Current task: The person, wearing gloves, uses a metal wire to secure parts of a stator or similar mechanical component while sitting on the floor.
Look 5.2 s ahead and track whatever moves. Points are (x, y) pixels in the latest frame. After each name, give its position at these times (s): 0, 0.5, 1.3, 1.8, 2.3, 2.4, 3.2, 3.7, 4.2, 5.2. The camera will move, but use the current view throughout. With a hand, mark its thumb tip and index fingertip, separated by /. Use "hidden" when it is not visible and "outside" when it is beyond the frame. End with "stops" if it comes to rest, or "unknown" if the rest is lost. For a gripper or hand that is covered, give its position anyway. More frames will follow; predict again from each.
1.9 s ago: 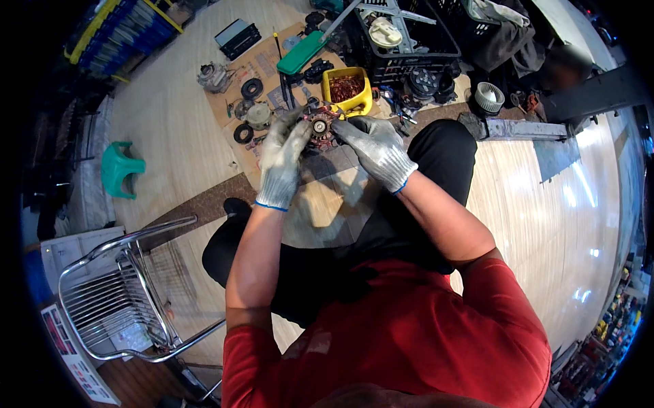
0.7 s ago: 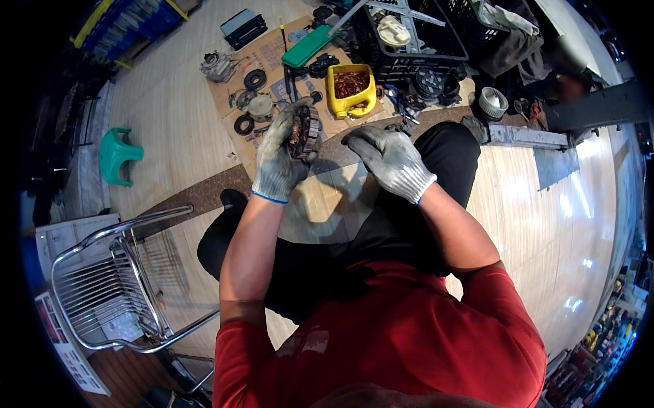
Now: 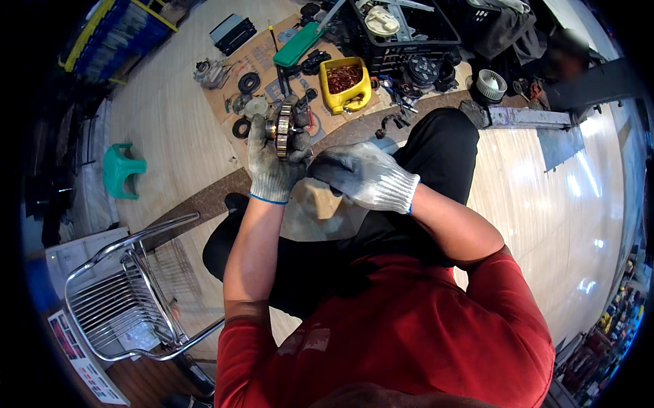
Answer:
round copper-wound motor stator: (285, 130) (291, 126) (278, 128) (274, 123) (271, 121) (272, 121) (303, 121) stops
left hand: (248, 118)/(293, 101) (258, 118)/(295, 105) (252, 114)/(302, 108) (247, 113)/(298, 98) (246, 116)/(295, 99) (246, 114)/(296, 99) (281, 113)/(292, 103) (289, 112)/(292, 99) stops
right hand: (323, 178)/(320, 172) (286, 183)/(278, 168) (286, 227)/(282, 207) (321, 199)/(326, 183) (373, 170)/(355, 137) (386, 130)/(380, 116) (321, 105)/(318, 104) (328, 104)/(320, 99) (345, 95)/(334, 94) (321, 107)/(318, 107)

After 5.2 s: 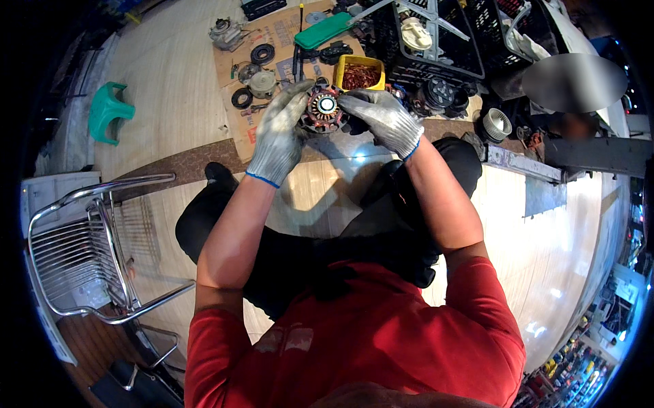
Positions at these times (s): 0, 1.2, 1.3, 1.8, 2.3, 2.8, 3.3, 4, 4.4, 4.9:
left hand: (308, 96)/(309, 81) (295, 98)/(316, 96) (296, 97)/(317, 99) (305, 101)/(321, 114) (302, 98)/(319, 123) (301, 96)/(321, 117) (299, 98)/(318, 121) (301, 99)/(319, 119) (303, 97)/(318, 122) (305, 108)/(309, 106)
right hand: (343, 102)/(337, 100) (344, 120)/(338, 92) (345, 114)/(339, 96) (350, 110)/(344, 103) (357, 119)/(341, 100) (357, 120)/(347, 95) (359, 127)/(340, 101) (361, 128)/(345, 118) (358, 125)/(344, 120) (353, 117)/(343, 113)

